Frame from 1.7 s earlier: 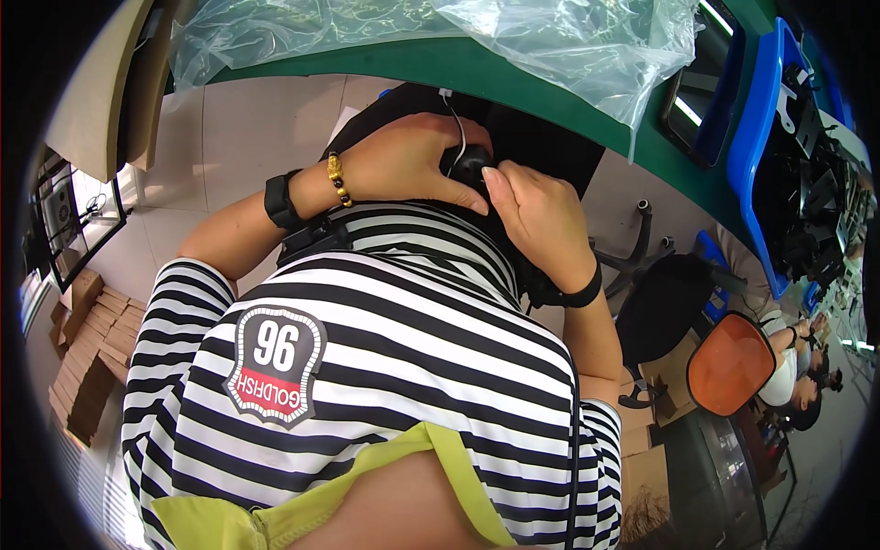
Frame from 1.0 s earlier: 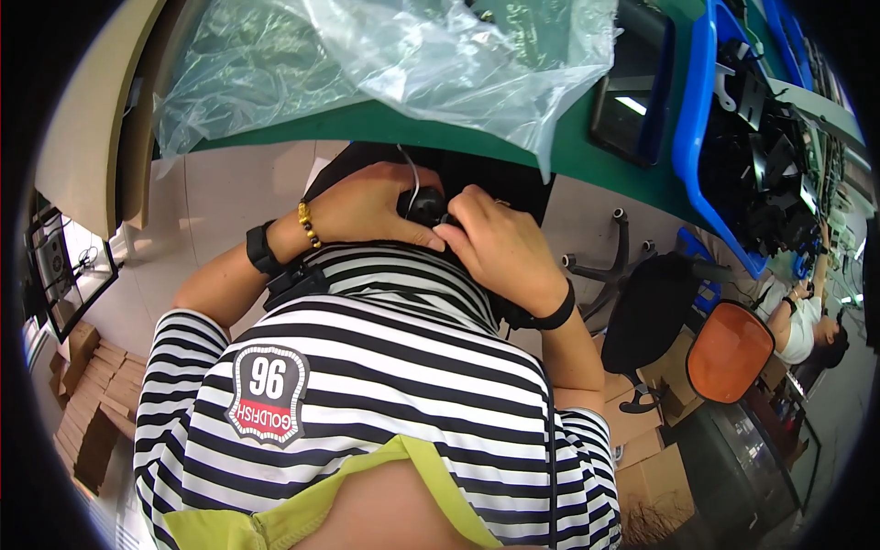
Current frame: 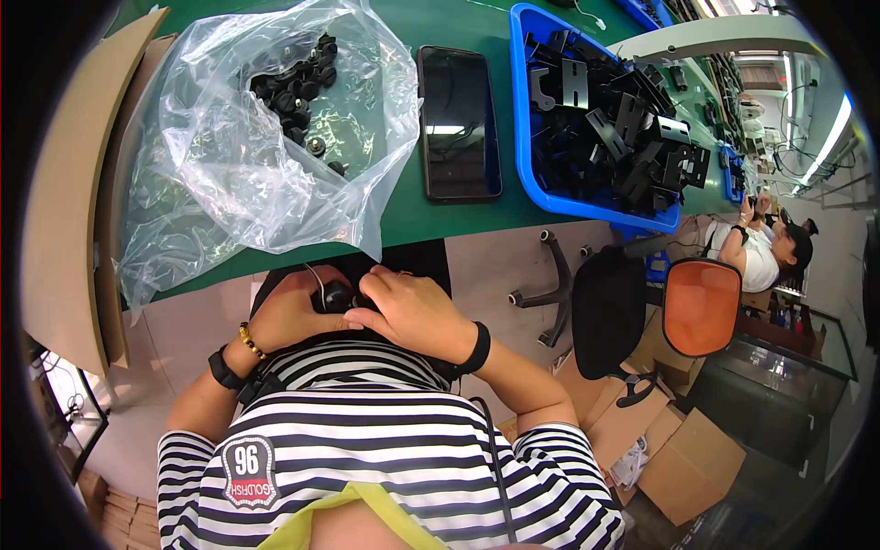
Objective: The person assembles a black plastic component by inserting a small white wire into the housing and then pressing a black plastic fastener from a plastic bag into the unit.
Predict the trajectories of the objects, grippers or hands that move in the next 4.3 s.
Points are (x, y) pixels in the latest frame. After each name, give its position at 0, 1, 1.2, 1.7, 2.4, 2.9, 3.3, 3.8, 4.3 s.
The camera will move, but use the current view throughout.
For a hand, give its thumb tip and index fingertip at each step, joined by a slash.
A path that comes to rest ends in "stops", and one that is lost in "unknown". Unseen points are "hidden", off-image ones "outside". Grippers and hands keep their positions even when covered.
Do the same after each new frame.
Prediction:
black plastic housing with white wire: (333, 296) (349, 288) (351, 285) (351, 280) (347, 272) (345, 271) (344, 272) (338, 271) (320, 270)
black knob fastener: (357, 300) (373, 294) (374, 287) (374, 277) (381, 270) (368, 273) (365, 280) hidden hidden
left hand: (356, 329)/(342, 292) (372, 319)/(356, 279) (375, 316)/(360, 274) (377, 311)/(356, 266) (358, 286)/(358, 244) (367, 298)/(357, 246) (368, 301)/(345, 230) (360, 295)/(339, 237) (343, 292)/(328, 238)
right hand: (357, 311)/(369, 299) (369, 305)/(380, 287) (366, 298)/(381, 287) (374, 277)/(387, 274) (384, 280)/(381, 258) (369, 286)/(366, 255) (371, 290)/(369, 266) (359, 288)/(371, 268) (341, 275)/(353, 243)

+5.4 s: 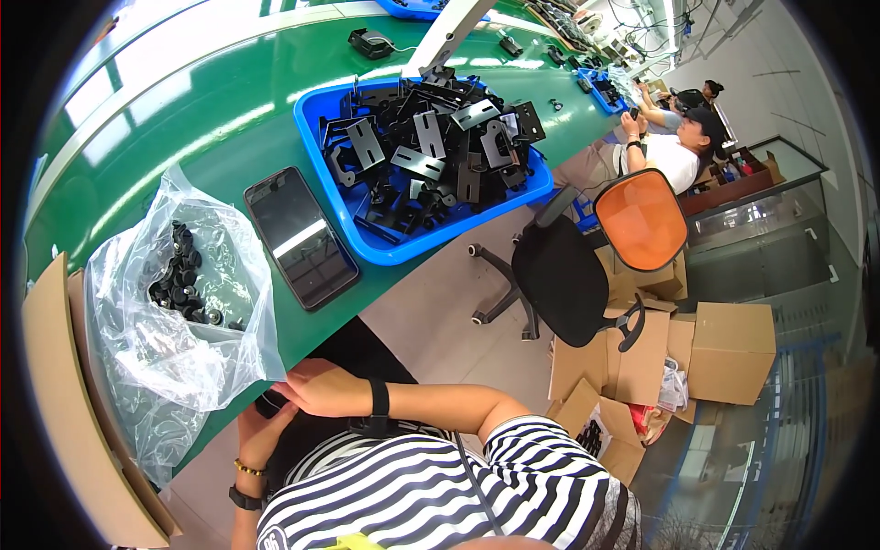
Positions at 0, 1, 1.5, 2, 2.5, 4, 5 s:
left hand: (295, 407)/(271, 379) (301, 412)/(269, 375) (304, 410)/(274, 379) (297, 404)/(264, 375) (294, 396)/(263, 373) (295, 403)/(264, 374) (311, 407)/(265, 360)
right hand: (281, 395)/(273, 366) (276, 394)/(260, 347) (289, 396)/(271, 359) (287, 392)/(266, 356) (282, 379)/(272, 360) (278, 390)/(273, 372) (290, 382)/(282, 367)

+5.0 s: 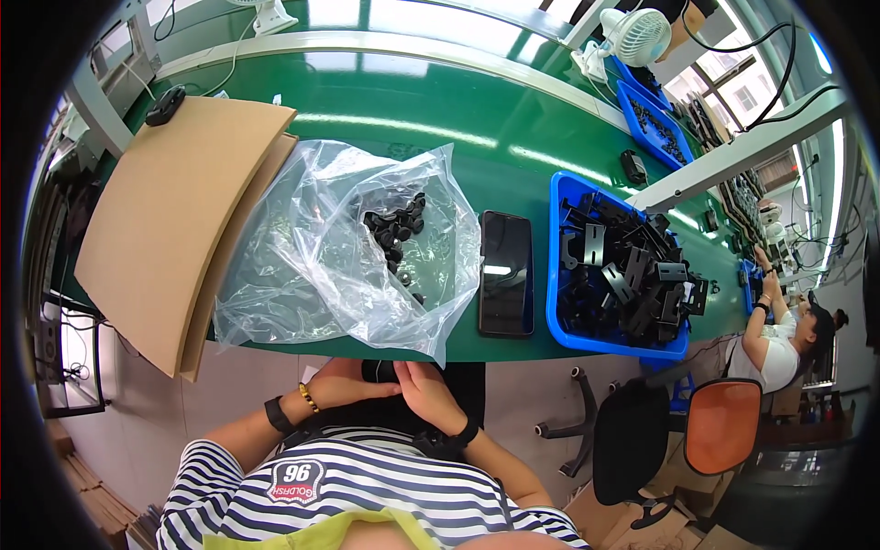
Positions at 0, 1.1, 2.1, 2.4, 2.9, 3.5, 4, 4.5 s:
black plastic housing with white wire: (378, 371) (377, 374) (377, 374) (381, 374) (407, 374) (400, 372) (392, 385) (394, 386)
left hand: (397, 396)/(385, 335) (395, 397)/(386, 343) (397, 398)/(386, 342) (397, 399)/(394, 351) (394, 374)/(392, 342) (386, 373)/(399, 354) (388, 394)/(396, 376) (398, 399)/(404, 381)
right hand: (393, 366)/(392, 351) (392, 370)/(392, 352) (394, 372)/(390, 351) (396, 372)/(397, 351) (408, 393)/(415, 360) (406, 394)/(411, 357) (459, 386)/(458, 384) (407, 266)/(401, 246)

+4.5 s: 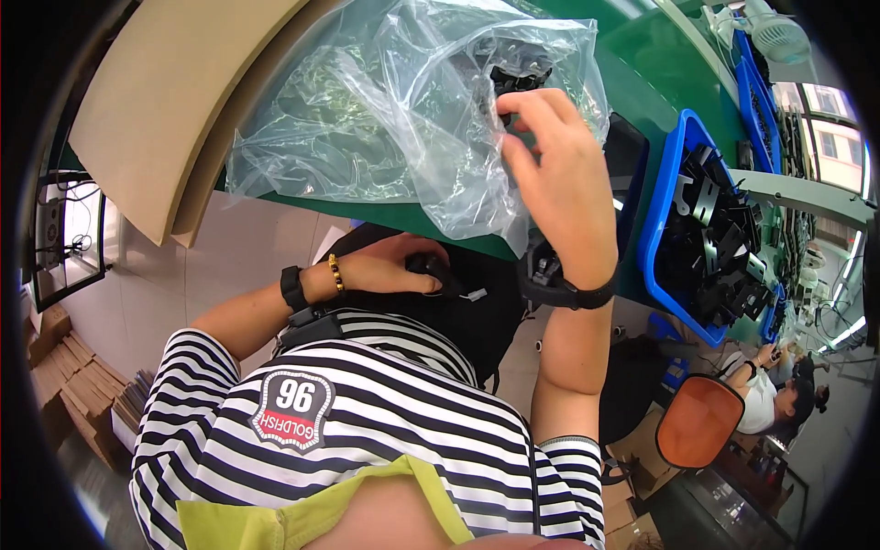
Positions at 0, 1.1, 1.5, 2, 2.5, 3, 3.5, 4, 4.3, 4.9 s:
black plastic housing with white wire: (432, 271) (455, 267) (436, 279) (437, 264) (432, 265) (434, 266) stops
black knob fastener: (505, 120) (524, 319) (463, 287) (452, 276) hidden hidden hidden hidden hidden hidden
left hand: (434, 288)/(442, 267) (439, 279)/(446, 263) (440, 284)/(444, 266) (439, 274)/(446, 262) (433, 270)/(440, 256) (432, 270)/(438, 257) (432, 269)/(439, 257) (439, 277)/(444, 264) stops
right hand: (508, 135)/(510, 109) (523, 317)/(530, 294) (469, 298)/(471, 278) (456, 287)/(463, 273) (447, 291)/(454, 271) (450, 284)/(459, 272) (445, 278)/(461, 271) (459, 287)/(463, 281) stops

